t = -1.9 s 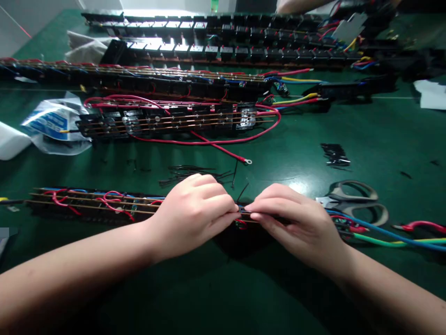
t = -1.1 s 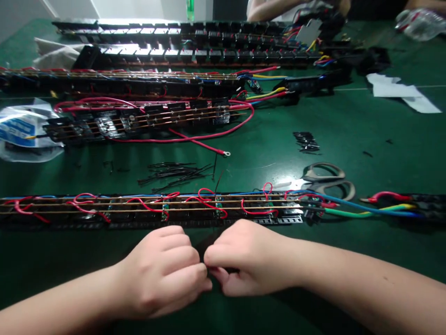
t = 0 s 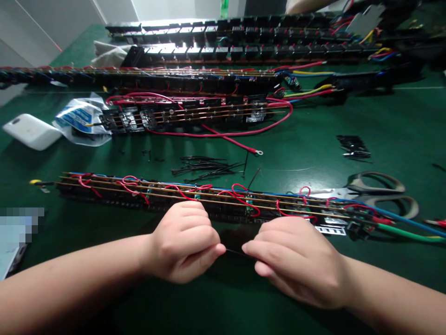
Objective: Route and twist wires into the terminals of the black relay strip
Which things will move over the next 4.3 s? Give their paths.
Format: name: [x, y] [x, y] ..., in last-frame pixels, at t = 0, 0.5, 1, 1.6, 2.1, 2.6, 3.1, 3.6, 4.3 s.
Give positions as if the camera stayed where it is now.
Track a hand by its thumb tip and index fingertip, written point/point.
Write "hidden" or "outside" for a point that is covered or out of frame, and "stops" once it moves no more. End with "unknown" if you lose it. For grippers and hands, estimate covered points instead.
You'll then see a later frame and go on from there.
black relay strip with copper rails and wires: [206, 201] [210, 202] [205, 199] [188, 195] [188, 194] [189, 192] [187, 192] [188, 191] [203, 196]
black cable tie: [234, 251] [243, 254] hidden hidden hidden hidden hidden hidden hidden
left hand: [221, 243]/[214, 252] [227, 230]/[229, 222] [221, 207]/[223, 186] [213, 214]/[228, 204] [228, 226]/[229, 228] [228, 229]/[226, 231] [225, 228]/[227, 229] [224, 229]/[228, 230] [243, 208]/[253, 211]
right hand: [253, 263]/[245, 255] [263, 276]/[253, 262] [248, 267]/[243, 249] [253, 231]/[248, 226] [253, 231]/[246, 226] [259, 224]/[247, 225] [257, 235]/[249, 233] [253, 229]/[252, 229] [301, 226]/[306, 227]

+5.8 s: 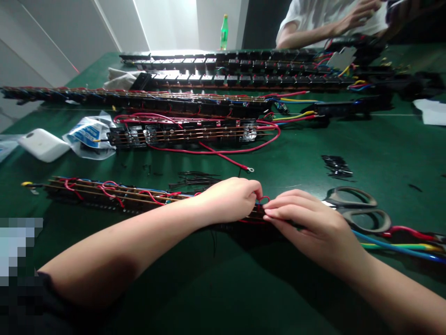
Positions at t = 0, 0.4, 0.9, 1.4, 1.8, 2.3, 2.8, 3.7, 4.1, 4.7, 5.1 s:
left hand: [253, 193]/[260, 201] [255, 196]/[256, 206] [256, 192]/[253, 202] [262, 201]/[258, 201] [261, 201]/[263, 204] [256, 200]/[255, 206] [255, 198]/[253, 205] [259, 199]/[259, 206] [258, 200]/[259, 205] [258, 199]/[261, 204] [260, 203]/[263, 205]
right hand: [270, 216]/[269, 221] [270, 217]/[269, 224] [271, 210]/[267, 212] [271, 211]/[269, 213] [272, 207]/[266, 208] [274, 206]/[270, 207] [272, 207]/[270, 208] [275, 208]/[271, 208] [279, 207]/[275, 209] [277, 205]/[271, 207] [276, 205]/[271, 207]

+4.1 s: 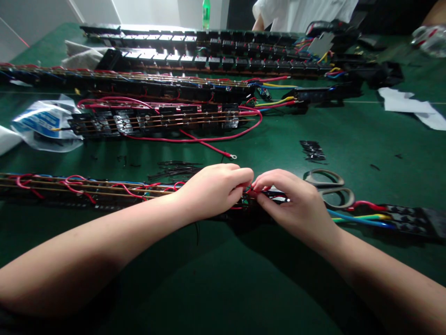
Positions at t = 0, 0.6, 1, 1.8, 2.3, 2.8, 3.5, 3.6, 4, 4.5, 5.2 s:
left hand: [240, 184]/[241, 190] [240, 184]/[243, 189] [241, 188]/[245, 189] [239, 191]/[247, 194] [241, 191]/[249, 195] [241, 190]/[248, 191] [242, 184]/[244, 184] [242, 183]/[243, 183] [242, 181]/[241, 181] [242, 181]/[244, 179] [175, 159]/[175, 160]
right hand: [259, 190]/[255, 192] [258, 188]/[252, 190] [256, 188]/[252, 190] [256, 189]/[254, 195] [259, 192]/[256, 197] [259, 189]/[259, 189] [261, 188]/[257, 184] [261, 187]/[256, 185] [261, 189]/[257, 190] [255, 193]/[246, 196] [255, 196]/[245, 197]

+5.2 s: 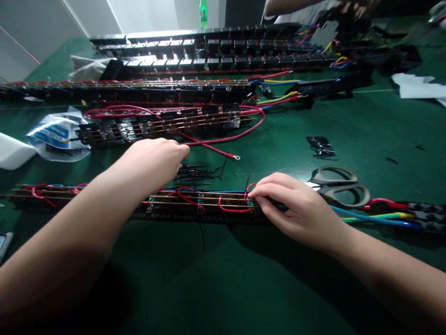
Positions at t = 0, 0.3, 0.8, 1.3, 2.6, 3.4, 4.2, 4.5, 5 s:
left hand: [178, 163]/[178, 164] [185, 165]/[183, 168] [175, 159]/[174, 166] [182, 160]/[178, 160] [241, 192]/[238, 195] [254, 205]/[260, 199] [253, 209]/[250, 200] stops
right hand: [259, 198]/[249, 199] [259, 198]/[250, 200] [259, 198]/[250, 201] [258, 199]/[250, 201] [261, 199]/[252, 196] [261, 200]/[257, 203] [278, 171]/[287, 158] [276, 172]/[285, 162] [276, 172]/[285, 163]

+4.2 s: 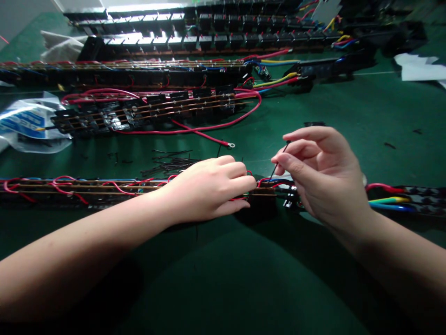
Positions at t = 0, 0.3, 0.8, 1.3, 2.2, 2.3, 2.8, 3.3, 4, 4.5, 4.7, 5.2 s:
black cable tie: [278, 162] [276, 163] [272, 168] [267, 172] [257, 182] [256, 182] [255, 181] [253, 182] [256, 180] [253, 181] stops
left hand: [248, 198]/[246, 189] [247, 197]/[246, 189] [248, 195]/[246, 189] [248, 196]/[242, 189] [235, 200]/[250, 202] [237, 204]/[248, 205] [244, 203]/[248, 206] [244, 202]/[240, 205] [242, 198]/[244, 194] [241, 197]/[240, 193] [240, 202]/[244, 197] [246, 202]/[243, 205]
right hand: [275, 156]/[285, 141] [273, 157]/[283, 146] [273, 156]/[283, 147] [269, 156]/[279, 150] [254, 177]/[257, 175] [253, 176]/[256, 175] [254, 177]/[256, 176] [254, 177]/[255, 179] [257, 173]/[257, 171] [255, 177]/[260, 176] stops

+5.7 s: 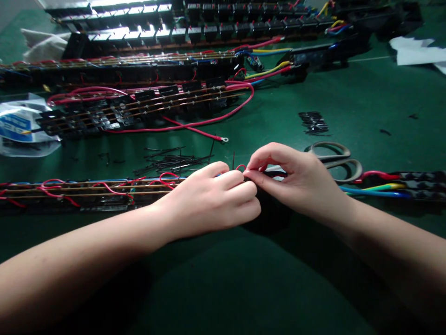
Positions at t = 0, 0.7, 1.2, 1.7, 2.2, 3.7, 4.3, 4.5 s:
black cable tie: [246, 177] [246, 182] [246, 183] [246, 184] stops
left hand: [242, 194]/[241, 198] [241, 187]/[242, 190] [240, 188]/[241, 190] [239, 189]/[240, 188] [238, 189]/[240, 190] stops
right hand: [247, 172]/[250, 170] [246, 186]/[252, 174] [246, 185]/[248, 182] [247, 185]/[249, 181] [250, 186]/[248, 185] [249, 188]/[247, 190] [266, 178]/[252, 175] [263, 179]/[248, 177]

